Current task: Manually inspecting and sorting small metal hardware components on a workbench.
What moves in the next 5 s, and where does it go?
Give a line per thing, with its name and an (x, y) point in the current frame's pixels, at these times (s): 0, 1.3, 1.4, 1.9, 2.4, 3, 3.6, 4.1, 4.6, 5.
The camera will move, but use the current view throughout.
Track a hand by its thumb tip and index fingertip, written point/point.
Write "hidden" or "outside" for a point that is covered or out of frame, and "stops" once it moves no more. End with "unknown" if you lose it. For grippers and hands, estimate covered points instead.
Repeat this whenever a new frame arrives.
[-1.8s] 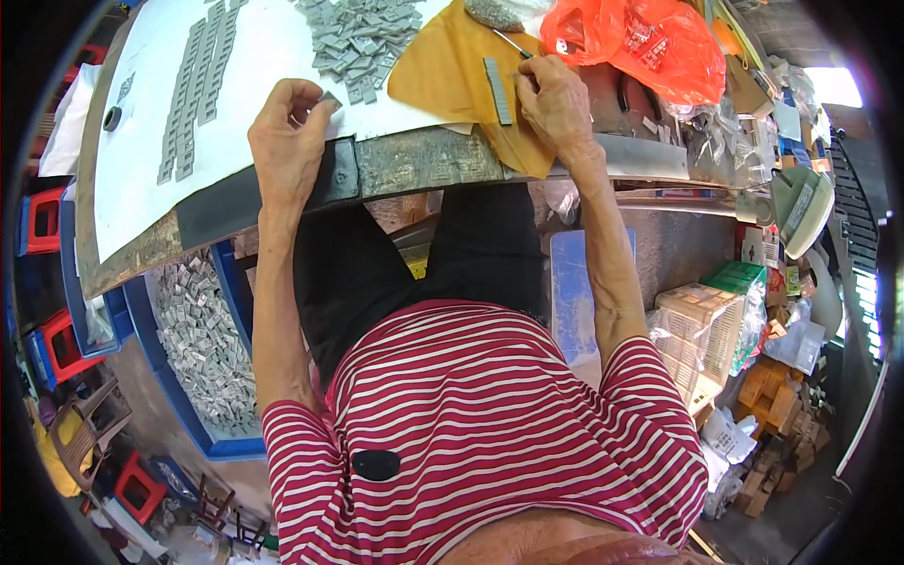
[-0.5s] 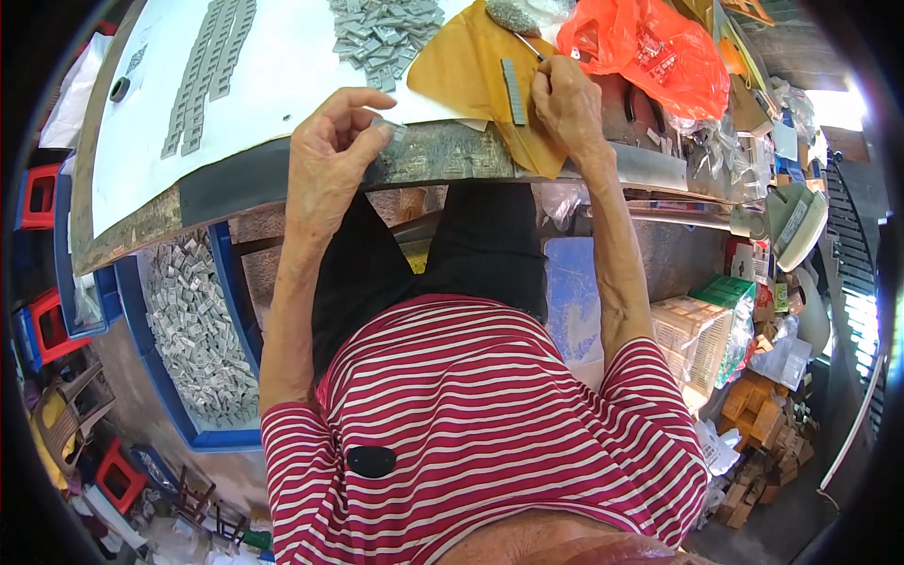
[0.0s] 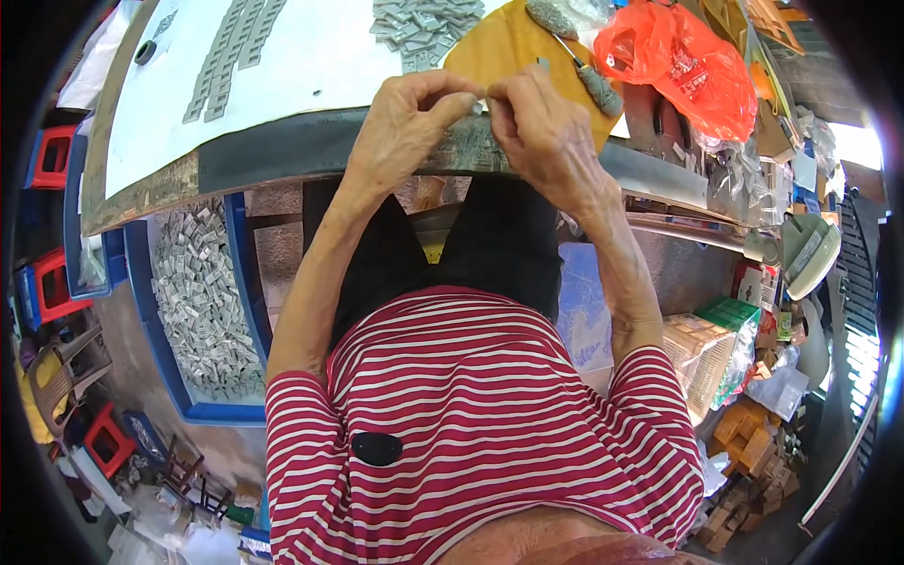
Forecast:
small grey rectangular plate: (476, 106) (480, 133) (476, 148) (474, 161) (471, 170) (460, 175) (467, 178) (455, 181) stops
tiny metal clip: hidden hidden hidden hidden hidden (475, 157) (476, 163) (481, 158) (483, 157) (463, 175)
left hand: (472, 102)/(478, 98) (471, 129)/(471, 142) (469, 135)/(474, 143) (466, 151)/(474, 152) (475, 152)/(475, 163) (465, 155)/(466, 166) (463, 170)/(463, 177) (460, 186)/(469, 170) (453, 186)/(451, 161) (450, 188)/(450, 165)
right hand: (498, 105)/(506, 99) (497, 131)/(497, 141) (500, 132)/(500, 144) (490, 150)/(493, 155) (495, 174)/(491, 160) (483, 166)/(479, 162) (486, 168)/(482, 167) (491, 158)/(485, 162) (492, 152)/(491, 152) (477, 179)/(468, 169)

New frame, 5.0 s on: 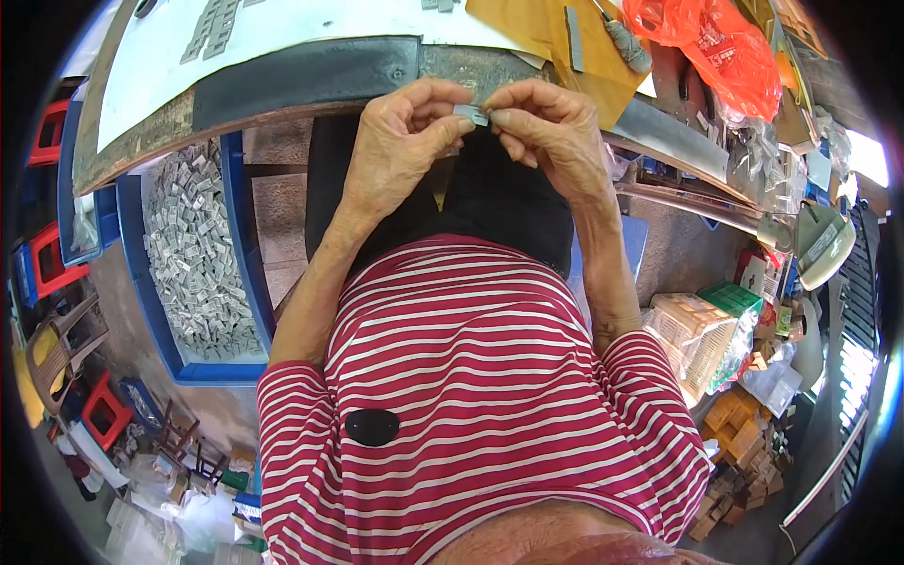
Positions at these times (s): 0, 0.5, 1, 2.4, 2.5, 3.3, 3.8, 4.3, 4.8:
small grey rectangular plate: (470, 114) (477, 136) (475, 132) (257, 18) (256, 15) hidden hidden (214, 50) (214, 50)
left hand: (471, 121)/(470, 100) (476, 142)/(479, 125) (475, 136)/(479, 120) (260, 24)/(253, 15) (257, 24)/(251, 16) (251, 13)/(250, 11) (256, 10)/(250, 5) outside outside
right hand: (500, 114)/(490, 104) (495, 135)/(495, 124) (492, 129)/(490, 127) unknown

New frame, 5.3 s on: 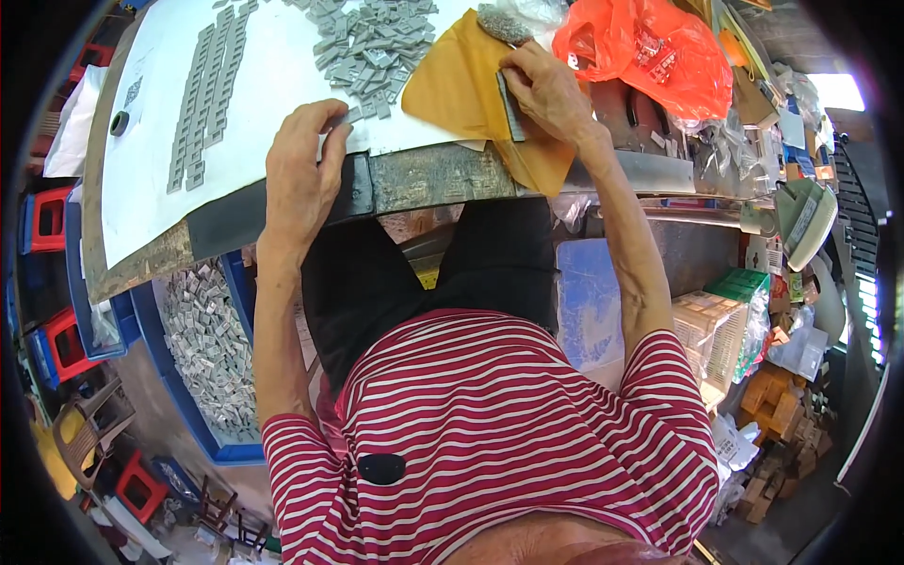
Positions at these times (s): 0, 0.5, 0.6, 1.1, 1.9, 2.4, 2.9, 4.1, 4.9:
small grey rectangular plate: (347, 117) (355, 135) (352, 137) (360, 143) (418, 163) (417, 163) (427, 172) (428, 184) (392, 156)
left hand: (342, 128)/(341, 109) (347, 145)/(346, 125) (345, 147)/(345, 126) (356, 156)/(352, 135) (413, 177)/(413, 158) (410, 178)/(409, 158) (418, 181)/(421, 164) (419, 191)/(426, 172) (384, 168)/(379, 152)
right hand: (512, 69)/(511, 62) (514, 74)/(513, 67) (513, 73)/(513, 66) (514, 68)/(516, 61) (477, 134)/(471, 136) (446, 147)/(441, 143) (446, 165)/(442, 160) (441, 176)/(436, 171) (411, 138)/(403, 144)

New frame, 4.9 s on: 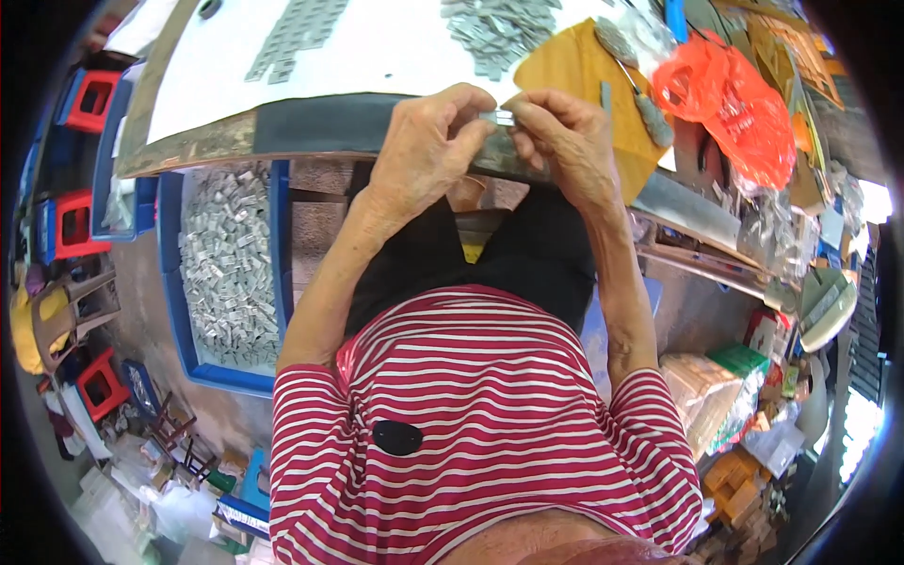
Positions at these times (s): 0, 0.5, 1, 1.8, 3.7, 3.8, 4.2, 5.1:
small grey rectangular plate: (497, 117) (340, 65) (318, 64) hidden hidden hidden hidden hidden
small grey rectangular plate: hidden hidden hidden hidden (459, 71) (458, 71) (462, 80) (503, 121)
left hand: (488, 124)/(487, 108) (338, 68)/(333, 58) (313, 68)/(311, 59) (309, 54)/(313, 47) (450, 72)/(453, 63) (450, 73)/(453, 64) (453, 82)/(457, 72) (499, 134)/(503, 106)
right hand: (521, 107)/(508, 111) (527, 122)/(510, 118) (528, 138)/(513, 134) (532, 161)/(520, 154) (608, 85)/(610, 80) (608, 85)/(610, 80) (613, 88)/(615, 80) (573, 105)/(568, 110)

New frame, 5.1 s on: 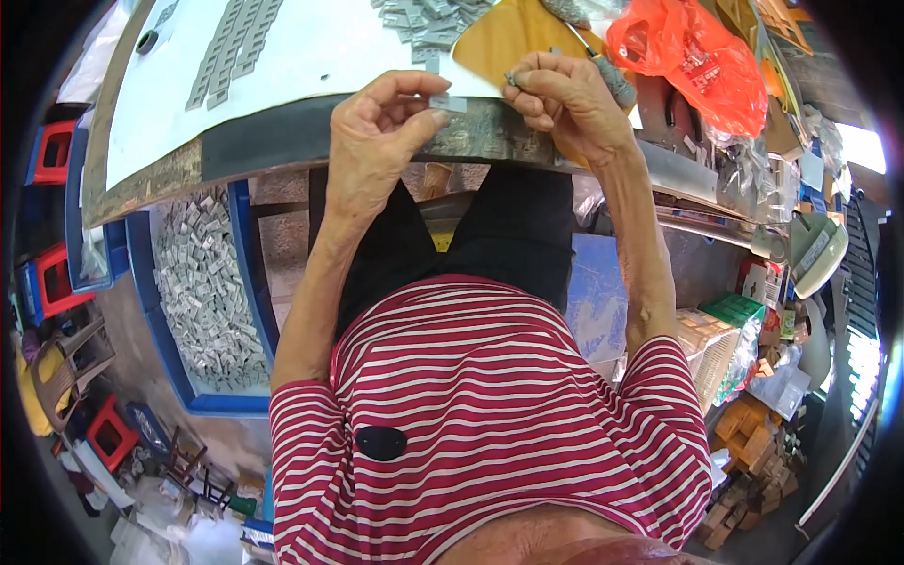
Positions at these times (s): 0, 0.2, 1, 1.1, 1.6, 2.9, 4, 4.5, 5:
small grey rectangular plate: (448, 103) (454, 106) (458, 107) (460, 109) (464, 128) (456, 133) (449, 122) (447, 127) (453, 135)
tiny metal clip: (510, 79) (486, 95) hidden hidden hidden hidden hidden hidden hidden
left hand: (445, 117)/(445, 87) (449, 122)/(449, 91) (451, 106)/(465, 89) (452, 107)/(465, 93) (450, 124)/(460, 121) (447, 126)/(458, 119) (438, 119)/(448, 109) (440, 124)/(448, 110) (442, 132)/(452, 119)
right hand: (522, 74)/(518, 81) (498, 91)/(494, 92) (473, 124)/(470, 119) (479, 123)/(475, 120) (480, 124)/(478, 119) (471, 131)/(466, 123) (466, 132)/(459, 117) (464, 139)/(459, 121) (470, 132)/(460, 125)

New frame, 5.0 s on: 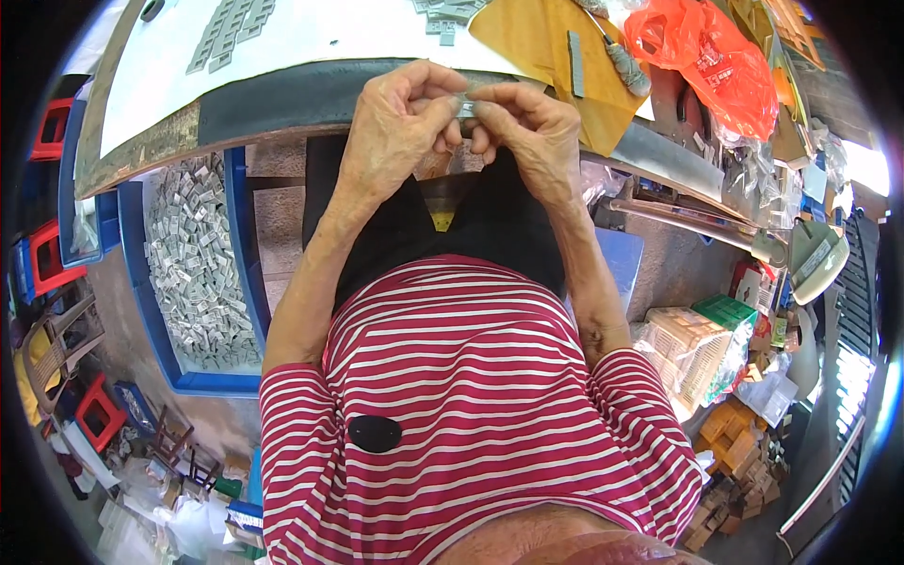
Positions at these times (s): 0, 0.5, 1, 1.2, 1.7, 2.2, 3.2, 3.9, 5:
small grey rectangular plate: (465, 107) (468, 110) (473, 93) (450, 73) (294, 41) (267, 47) hidden hidden hidden
left hand: (454, 103)/(464, 91) (459, 105)/(471, 93) (461, 104)/(465, 81) (438, 86)/(438, 63) (292, 45)/(283, 33) (260, 54)/(254, 44) (245, 48)/(247, 41) (383, 0)/outside (378, 32)/(380, 16)
right hand: (483, 106)/(472, 98) (483, 105)/(475, 105) (494, 86)/(483, 84) (477, 71)/(460, 64) (494, 92)/(479, 78) (500, 100)/(484, 90) (513, 111)/(499, 100) unknown

